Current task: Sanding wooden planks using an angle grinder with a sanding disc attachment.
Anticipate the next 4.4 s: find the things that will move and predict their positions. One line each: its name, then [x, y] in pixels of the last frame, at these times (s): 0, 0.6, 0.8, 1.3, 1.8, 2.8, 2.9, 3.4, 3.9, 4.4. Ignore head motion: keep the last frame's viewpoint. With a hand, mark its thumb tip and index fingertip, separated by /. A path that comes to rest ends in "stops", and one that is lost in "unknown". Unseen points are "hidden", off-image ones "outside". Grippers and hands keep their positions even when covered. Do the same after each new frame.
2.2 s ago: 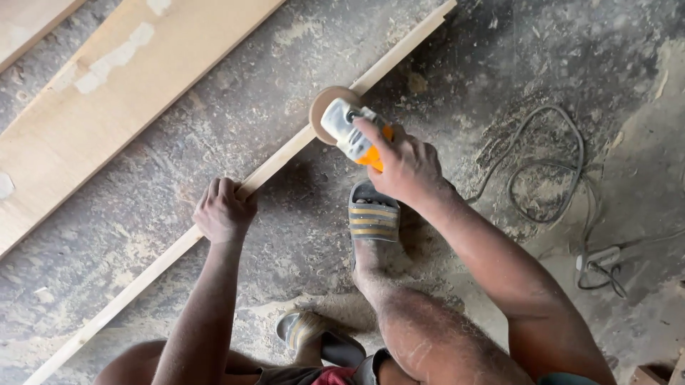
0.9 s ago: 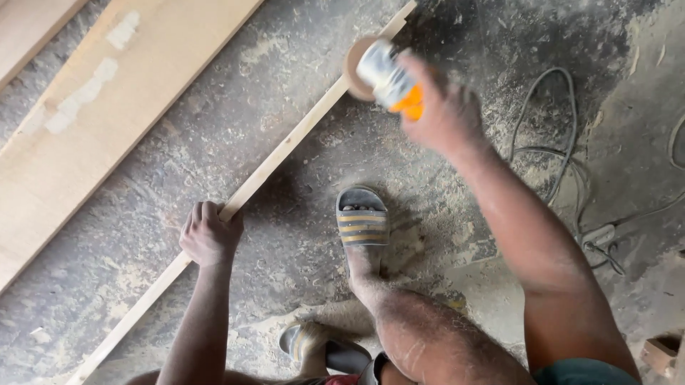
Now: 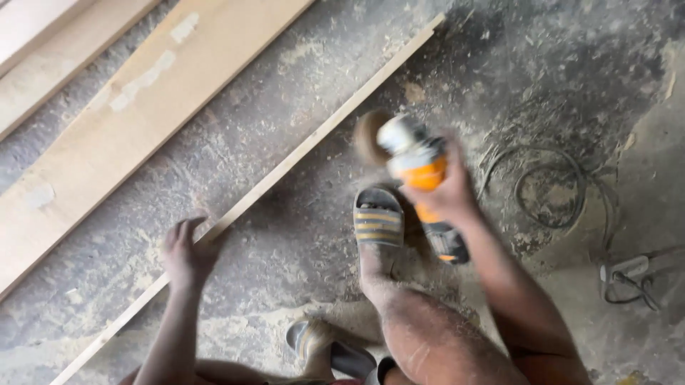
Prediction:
orange angle grinder with sanding disc: [424, 176] [510, 176] [496, 171] [397, 182] [338, 184] [335, 170] [343, 158] [373, 137] [376, 154] [491, 48]
long narrow wooden plank: [255, 195] [344, 93] [352, 79] [379, 60] [387, 55] [387, 59] [391, 61] [388, 60] [383, 72] [373, 86]
left hand: [225, 233]/[204, 217] [344, 139]/[317, 98] [246, 216]/[188, 185] [290, 166]/[275, 138] [291, 171]/[216, 148] [295, 168]/[212, 150] [296, 169]/[213, 150] [295, 168]/[213, 151] [302, 167]/[217, 151] [304, 167]/[220, 150]
right hand: [396, 189]/[433, 129] [513, 173]/[503, 144] [508, 163]/[492, 137] [378, 193]/[410, 130] [338, 190]/[336, 148] [337, 179]/[334, 130] [344, 168]/[347, 117] [375, 148]/[381, 91] [380, 161]/[382, 111] [489, 73]/[530, 14]

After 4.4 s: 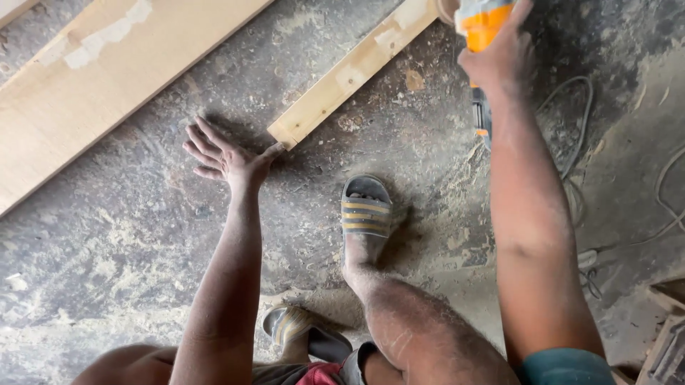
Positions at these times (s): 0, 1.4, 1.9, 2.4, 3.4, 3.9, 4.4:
orange angle grinder with sanding disc: [482, 30] [448, 40] [437, 64] [429, 78] [468, 40] [376, 107] [436, 50]
long narrow wooden plank: [362, 64] [370, 61] [374, 64] [362, 67] [359, 69] [375, 51] [351, 74]
right hand: [477, 56]/outside [450, 64]/outside [430, 78]/[464, 18] [428, 98]/[449, 36] [463, 69]/outside [385, 121]/[385, 62] [432, 75]/[469, 2]

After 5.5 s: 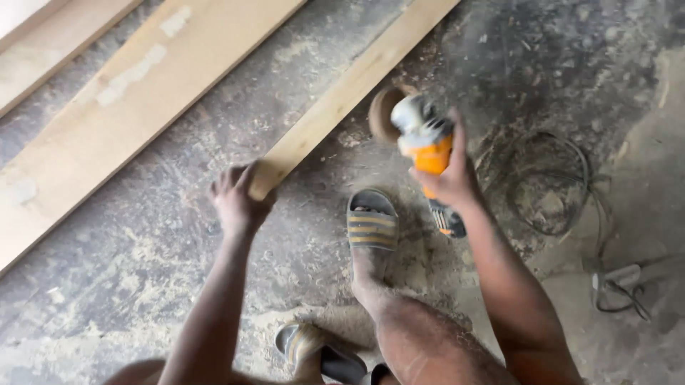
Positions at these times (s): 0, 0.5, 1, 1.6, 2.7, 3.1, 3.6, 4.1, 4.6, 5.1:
orange angle grinder with sanding disc: [430, 160] [321, 181] [465, 48] [348, 139] [350, 131] [411, 69] [363, 143] [457, 79] [305, 195] [422, 107]
long narrow wooden plank: [351, 88] [314, 105] [305, 121] [296, 131] [299, 131] [313, 120] [304, 128] [301, 129] [254, 169] [264, 166]
left hand: [276, 189]/[260, 162] [234, 195]/[174, 179] [238, 193]/[180, 183] [240, 196]/[180, 184] [248, 211]/[178, 184] [247, 202]/[182, 183] [232, 200]/[183, 185] [221, 236]/[197, 213] [231, 197]/[171, 180] [234, 200]/[172, 182]
right hand: [406, 170]/[452, 110] [331, 186]/[318, 142] [460, 67]/outside [355, 148]/[353, 94] [361, 144]/[354, 85] [404, 88]/[435, 19] [373, 157]/[368, 100] [442, 93]/[494, 36] [317, 202]/[295, 161] [419, 119]/[442, 64]

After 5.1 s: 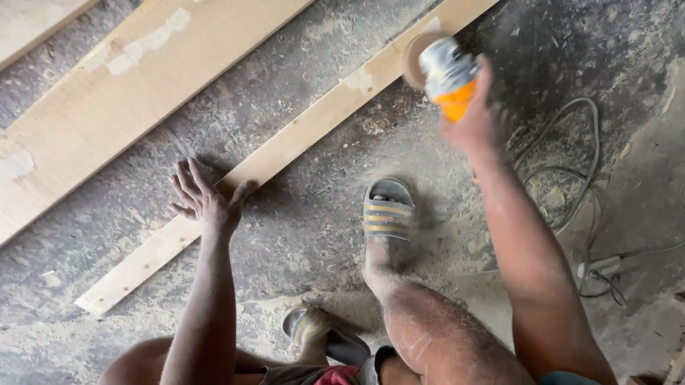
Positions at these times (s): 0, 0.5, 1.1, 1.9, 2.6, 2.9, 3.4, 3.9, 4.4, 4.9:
orange angle grinder with sanding disc: [456, 99] [358, 145] [435, 87] [411, 101] [351, 140] [384, 120] [439, 100] [498, 50] [391, 155] [442, 112]
long narrow wooden plank: [285, 148] [282, 149] [285, 150] [287, 147] [281, 149] [280, 147] [279, 149] [273, 149] [282, 160] [267, 168]
left hand: [253, 181]/[189, 157] [255, 185]/[189, 164] [259, 186]/[191, 165] [258, 184]/[190, 163] [253, 181]/[190, 158] [254, 181]/[188, 160] [258, 190]/[191, 158] [240, 192]/[229, 167] [262, 183]/[210, 150] [274, 177]/[217, 141]
right hand: [450, 112]/[483, 57] [370, 150]/[365, 97] [435, 107]/[456, 43] [417, 113]/[428, 53] [362, 145]/[361, 90] [392, 129]/[400, 75] [442, 121]/[472, 56] [494, 72]/[534, 16] [389, 165]/[404, 109] [440, 119]/[465, 67]

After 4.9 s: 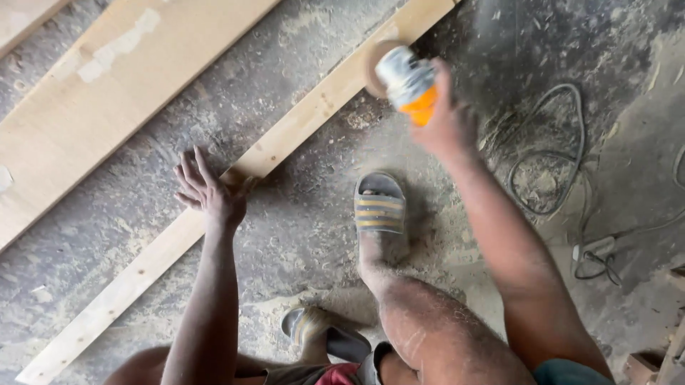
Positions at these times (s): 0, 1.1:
orange angle grinder with sanding disc: [418, 104] [433, 77]
right hand: [418, 111]/[438, 58] [435, 99]/[451, 28]

